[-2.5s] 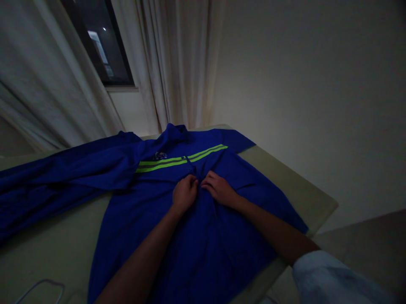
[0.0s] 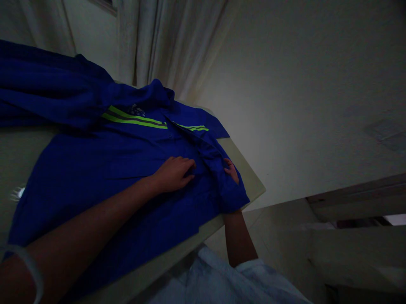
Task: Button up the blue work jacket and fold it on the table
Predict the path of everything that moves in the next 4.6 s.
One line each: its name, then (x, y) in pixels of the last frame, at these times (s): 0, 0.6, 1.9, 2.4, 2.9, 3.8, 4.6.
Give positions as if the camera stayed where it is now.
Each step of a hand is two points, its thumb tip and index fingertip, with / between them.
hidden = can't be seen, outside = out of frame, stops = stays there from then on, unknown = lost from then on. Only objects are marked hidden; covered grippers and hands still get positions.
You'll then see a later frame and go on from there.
blue work jacket with green stripes: (165, 162) (169, 167) (175, 159) stops
left hand: (194, 178)/(196, 171) (170, 150)/(168, 143) (170, 158)/(176, 148) (176, 159)/(178, 160) (177, 161)/(183, 158) (175, 159)/(182, 157) (175, 158)/(177, 160)
right hand: (222, 168)/(221, 159) (187, 185)/(186, 184) (182, 162)/(184, 153) (178, 170)/(182, 160) (185, 158)/(182, 159) (183, 161)/(181, 158) (182, 160)/(181, 158)

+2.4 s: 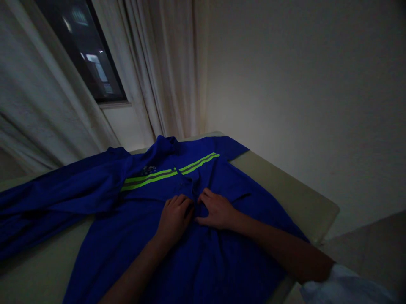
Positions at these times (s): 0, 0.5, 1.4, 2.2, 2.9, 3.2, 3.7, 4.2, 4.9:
right hand: (196, 218)/(198, 204) (198, 203)/(195, 205) (198, 205)/(196, 203) (197, 205)/(195, 203) (195, 204)/(194, 202) (195, 200)/(196, 201) (194, 200)/(195, 201) (193, 201)/(193, 202) (208, 247)/(207, 231)

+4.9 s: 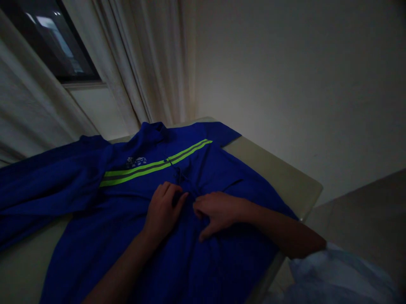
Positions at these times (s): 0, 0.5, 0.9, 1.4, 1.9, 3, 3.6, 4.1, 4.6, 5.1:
left hand: (185, 193)/(182, 194) (192, 230)/(198, 232) (193, 223)/(199, 225) (191, 222)/(199, 217) (193, 222)/(194, 227) (192, 234)/(194, 237) (190, 234)/(198, 234) (194, 223)/(194, 227) (195, 223)/(191, 233) (195, 225)/(192, 229)
right hand: (203, 235)/(201, 219) (208, 214)/(200, 214) (204, 213)/(193, 206) (204, 213)/(195, 208) (207, 221)/(194, 213) (208, 231)/(204, 227) (206, 236)/(201, 226) (209, 225)/(204, 221) (202, 223)/(200, 217) (197, 224)/(199, 217)

